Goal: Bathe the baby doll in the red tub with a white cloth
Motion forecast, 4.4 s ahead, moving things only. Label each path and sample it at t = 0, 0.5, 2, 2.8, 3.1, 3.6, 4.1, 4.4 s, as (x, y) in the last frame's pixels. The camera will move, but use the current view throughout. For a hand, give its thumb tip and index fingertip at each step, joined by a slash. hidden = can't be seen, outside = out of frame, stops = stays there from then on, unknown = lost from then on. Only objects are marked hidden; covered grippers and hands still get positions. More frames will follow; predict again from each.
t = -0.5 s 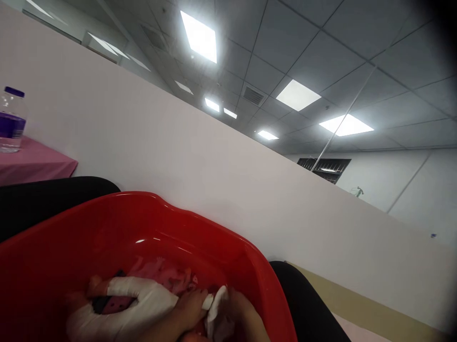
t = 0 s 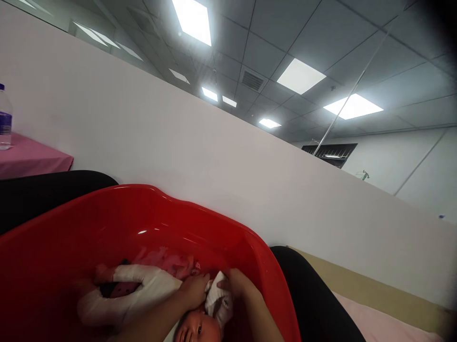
right hand: (221, 287)/(220, 280) (219, 277)/(220, 280) (221, 274)/(223, 280) (221, 280)/(223, 276) (220, 283)/(222, 284) (222, 289)/(221, 290) (222, 289)/(223, 290) (221, 283)/(225, 285)

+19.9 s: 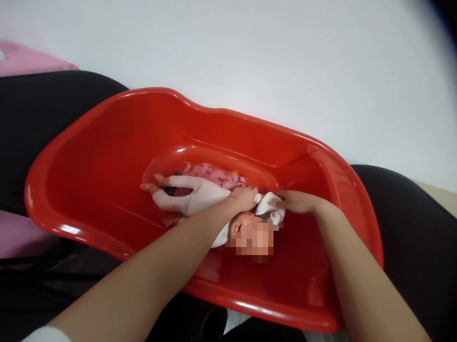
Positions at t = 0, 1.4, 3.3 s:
white cloth: (271, 208) (270, 208) (276, 197)
left hand: (254, 201)/(254, 196) (252, 202)/(254, 196) (257, 203)/(261, 190)
right hand: (271, 203)/(270, 205) (271, 204)/(270, 205) (289, 184)/(278, 184)

